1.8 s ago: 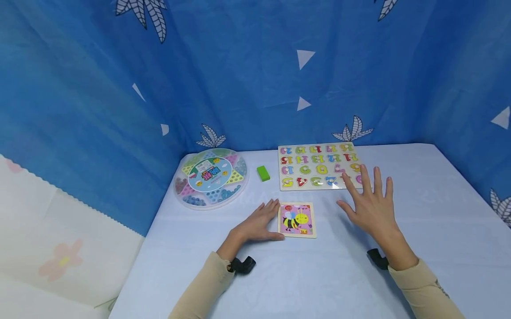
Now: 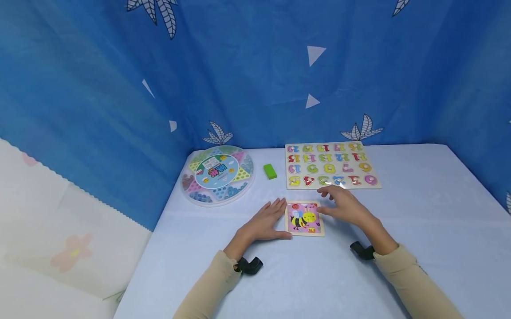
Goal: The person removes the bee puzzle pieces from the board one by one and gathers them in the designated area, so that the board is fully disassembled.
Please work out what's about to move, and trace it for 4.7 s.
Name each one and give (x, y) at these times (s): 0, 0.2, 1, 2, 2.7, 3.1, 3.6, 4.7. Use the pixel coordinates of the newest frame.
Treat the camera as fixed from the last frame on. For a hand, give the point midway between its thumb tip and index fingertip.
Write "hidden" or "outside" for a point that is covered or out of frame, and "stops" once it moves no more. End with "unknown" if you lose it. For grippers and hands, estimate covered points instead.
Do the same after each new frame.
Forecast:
pink jigsaw piece with red patch: (295, 207) (295, 207) (295, 207) (294, 207) (295, 206) (294, 207) (293, 207) (309, 204)
right hand: (318, 202) (312, 203) (293, 210) (292, 213) (292, 211) (292, 210) (293, 210) (312, 207)

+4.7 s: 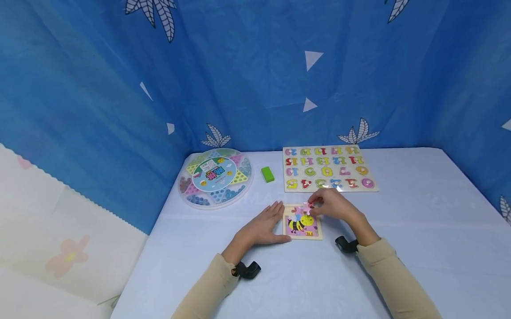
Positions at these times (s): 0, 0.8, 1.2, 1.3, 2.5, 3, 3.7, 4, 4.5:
pink jigsaw piece with red patch: (307, 207) (322, 206) (326, 206) (327, 206) (330, 206) (330, 206) (329, 205) hidden hidden
right hand: (309, 211) (325, 208) (329, 208) (330, 208) (332, 208) (332, 208) (328, 207) (318, 208) (305, 211)

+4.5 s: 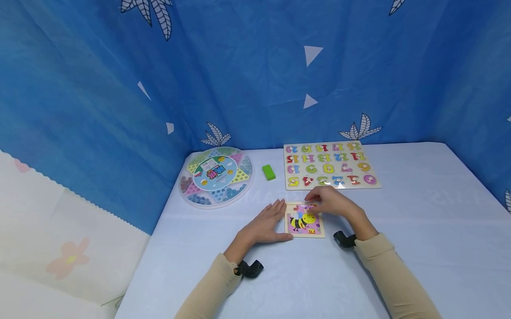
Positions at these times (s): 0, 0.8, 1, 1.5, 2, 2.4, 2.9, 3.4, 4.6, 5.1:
pink jigsaw edge piece: (303, 208) (304, 209) (303, 209) (303, 208) (304, 208) (303, 208) (304, 208) (303, 208) (305, 207) (317, 206)
right hand: (307, 208) (303, 212) (303, 212) (303, 212) (303, 211) (301, 211) (302, 211) (302, 211) (307, 210) (320, 209)

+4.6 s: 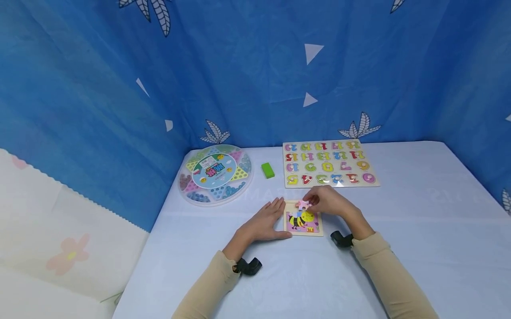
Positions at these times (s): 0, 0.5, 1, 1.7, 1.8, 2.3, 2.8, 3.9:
pink jigsaw edge piece: (303, 205) (316, 204) (325, 202) (341, 201) (342, 200) stops
right hand: (306, 208) (319, 207) (328, 205) (343, 203) (344, 203) stops

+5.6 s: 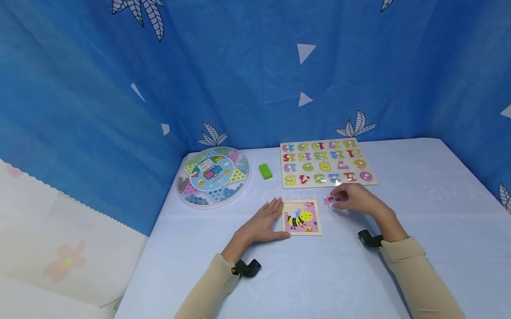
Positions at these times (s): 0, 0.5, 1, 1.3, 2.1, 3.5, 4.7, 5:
right hand: (333, 203) (318, 206) (309, 208) (309, 209) (309, 211) (310, 210) (313, 209) (318, 207)

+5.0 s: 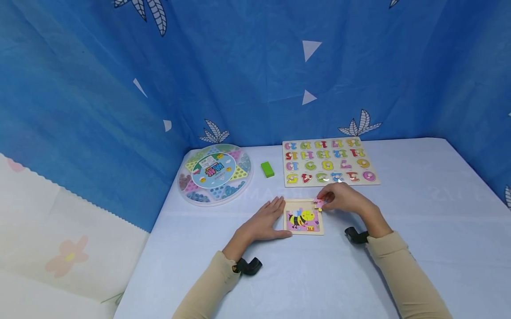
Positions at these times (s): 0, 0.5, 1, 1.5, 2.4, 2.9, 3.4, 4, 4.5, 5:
pink jigsaw piece with yellow tab: (319, 205) (329, 203) (339, 201) (344, 203) (360, 200) (363, 200) (363, 200) (363, 200) (362, 199) hidden
right hand: (321, 206) (331, 203) (342, 203) (345, 205) (363, 200) (365, 201) (364, 201) (364, 202) (360, 199) (351, 201)

